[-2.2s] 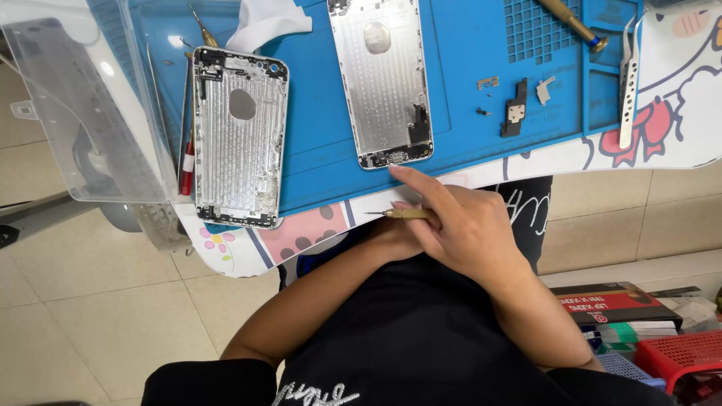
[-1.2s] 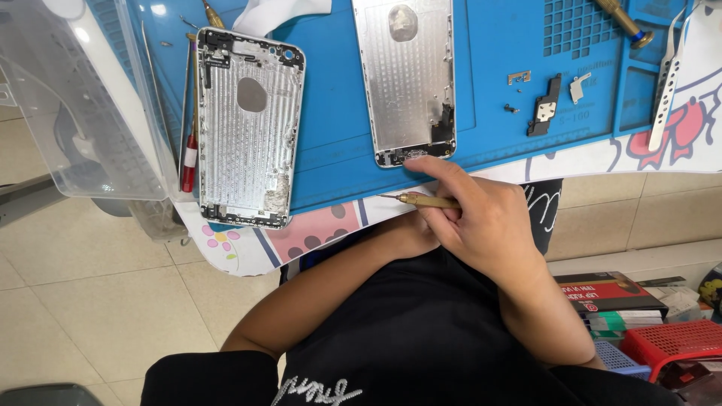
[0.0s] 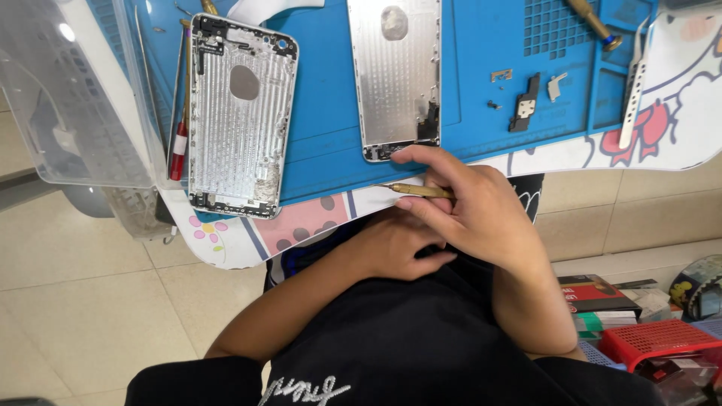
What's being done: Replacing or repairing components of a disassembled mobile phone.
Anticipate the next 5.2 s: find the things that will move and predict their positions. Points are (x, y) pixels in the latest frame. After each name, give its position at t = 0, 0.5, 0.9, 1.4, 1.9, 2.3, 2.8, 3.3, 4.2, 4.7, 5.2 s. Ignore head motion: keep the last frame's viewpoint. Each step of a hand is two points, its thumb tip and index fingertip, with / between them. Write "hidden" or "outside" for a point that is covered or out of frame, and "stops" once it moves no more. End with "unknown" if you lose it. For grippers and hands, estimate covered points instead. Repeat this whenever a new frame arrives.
gold precision screwdriver: (420, 191) (406, 210) (406, 212) (408, 210) (483, 196) (525, 146) (511, 118) (567, 150) (588, 175) (557, 183) (547, 183)
left hand: (448, 261)/(445, 243) (373, 234)/(382, 214) (383, 193)/(391, 172) (389, 179)/(387, 170) (387, 169)/(383, 162) (385, 169)/(381, 159) (383, 170)/(380, 161) (382, 171)/(379, 162) (385, 175)/(383, 170) stops
right hand: (400, 205)/(400, 156) (395, 213)/(401, 163) (396, 214)/(408, 165) (400, 216)/(406, 165) (462, 192)/(482, 147) (511, 129)/(517, 120) (503, 113)/(504, 106) (531, 142)/(531, 146) (569, 205)/(567, 201) (522, 194)/(526, 183) (511, 191)/(515, 179)

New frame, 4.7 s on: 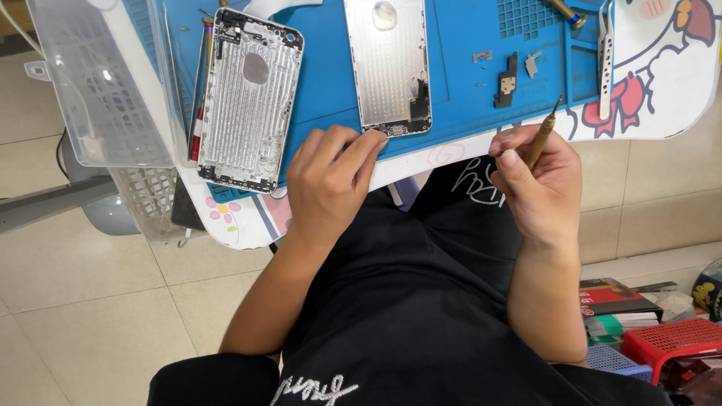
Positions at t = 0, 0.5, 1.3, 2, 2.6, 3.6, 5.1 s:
gold precision screwdriver: (538, 141) (530, 143) (462, 174) (458, 172) (456, 166) (432, 156) (431, 146)
tiny dark metal bracket: hidden hidden hidden (424, 203) hidden (418, 174) hidden
left hand: (383, 142)/(379, 133) (382, 142)/(380, 135) (415, 200)/(415, 188) (417, 205)/(412, 189) (419, 196)/(407, 179) (412, 170)/(404, 156) (374, 133)/(376, 119)
right hand: (508, 155)/(511, 145) (498, 153)/(501, 143) (426, 195)/(435, 172) (429, 194)/(430, 173) (426, 179)/(430, 166) (397, 135)/(439, 147) (405, 126)/(439, 147)

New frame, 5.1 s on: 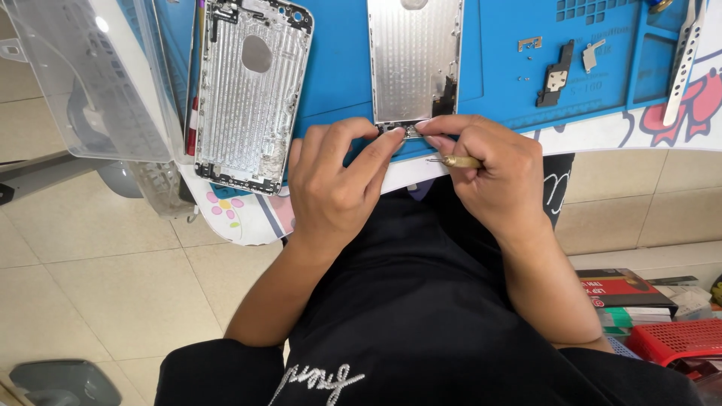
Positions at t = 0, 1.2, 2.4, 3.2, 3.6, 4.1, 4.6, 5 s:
gold precision screwdriver: (460, 161) (467, 156) (442, 150) (478, 123) (484, 114) (402, 136) (430, 126) (460, 204)
tiny dark metal bracket: hidden hidden hidden hidden hidden hidden (409, 187) (429, 227)
left hand: (395, 143)/(399, 130) (406, 162)/(409, 133) (392, 164)/(402, 139) (393, 161)/(404, 136) (392, 159)/(404, 135) (407, 190)/(403, 177) (403, 187)/(405, 176) (428, 235)/(424, 214)
right hand: (432, 135)/(469, 164) (436, 133)/(473, 164) (439, 158)/(459, 163) (439, 135)/(482, 143) (447, 121)/(460, 115) (390, 139)/(405, 134) (408, 134)/(418, 116) (440, 225)/(433, 220)

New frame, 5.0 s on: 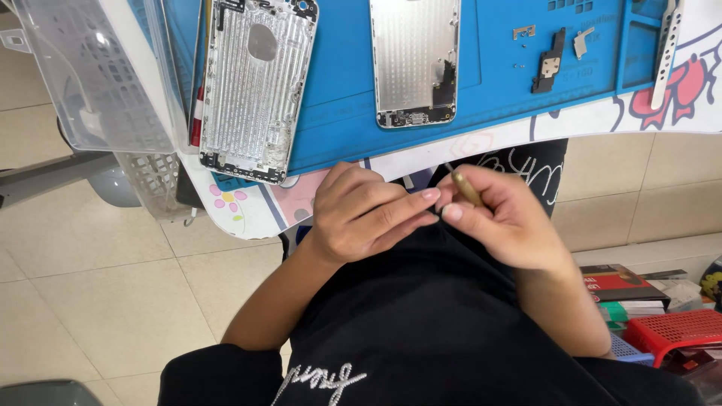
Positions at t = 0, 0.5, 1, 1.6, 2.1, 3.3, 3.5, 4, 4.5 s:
gold precision screwdriver: (466, 188) (475, 222) (496, 276) (480, 293) (462, 243) (488, 192) (472, 188) (456, 185) (456, 183)
tiny dark metal bracket: (438, 211) (445, 257) (458, 308) (437, 306) (425, 249) (407, 196) (402, 198) (404, 191) (404, 184)
left hand: (438, 217)/(434, 194) (449, 261)/(449, 253) (466, 324)/(462, 315) (442, 316)/(439, 319) (416, 251)/(422, 246) (404, 191)/(397, 188) (398, 195)/(393, 189) (401, 189)/(393, 182) (399, 182)/(394, 179)
right hand: (447, 209)/(440, 206) (449, 249)/(445, 247) (462, 296)/(454, 289) (442, 293)/(444, 287) (432, 244)/(432, 238) (456, 175)/(468, 180) (439, 168)/(477, 182) (418, 148)/(462, 175) (419, 147)/(458, 176)

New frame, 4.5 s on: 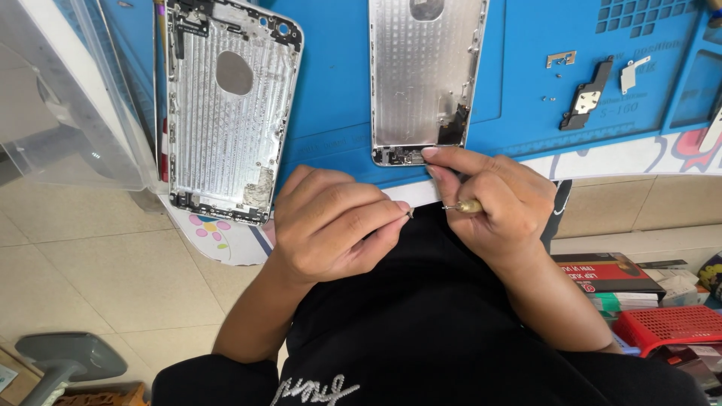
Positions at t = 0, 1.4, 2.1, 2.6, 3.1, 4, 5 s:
gold precision screwdriver: (468, 208) (464, 190) (464, 190) (473, 181) (474, 184) (476, 186) (466, 146)
tiny dark metal bracket: (410, 212) hidden hidden hidden hidden (390, 127) (390, 127)
left hand: (404, 207)/(399, 207) (388, 177)/(390, 168) (406, 185)/(407, 180) (413, 185)/(424, 182) (400, 162)/(401, 155) (415, 197)/(422, 171) (409, 195)/(410, 164)
right hand: (430, 161)/(472, 201) (430, 166)/(473, 206) (431, 168)/(474, 204) (436, 172)/(439, 153) (432, 171)/(438, 154) (439, 172)/(438, 153) (425, 147)/(438, 153)

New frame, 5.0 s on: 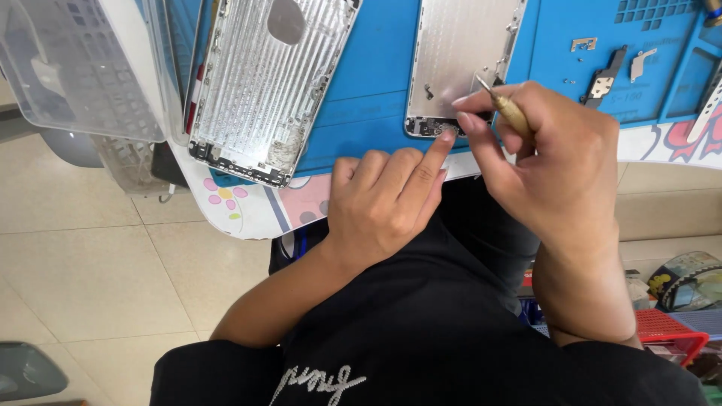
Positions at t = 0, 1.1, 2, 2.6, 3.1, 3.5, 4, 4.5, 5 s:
gold precision screwdriver: (510, 112) (477, 67) (498, 59) (567, 38) (457, 100) (463, 97) (515, 145) (492, 167) (485, 183)
tiny dark metal bracket: (429, 91) (429, 91) (453, 82) (478, 99) (432, 134) (434, 130) hidden hidden hidden
right hand: (466, 114)/(481, 118) (462, 97)/(487, 104) (469, 79)/(495, 87) (498, 93)/(520, 69) (440, 134)/(483, 121) (447, 131)/(485, 119) (487, 147)/(518, 159) (479, 156)/(497, 171) (482, 161)/(488, 173)

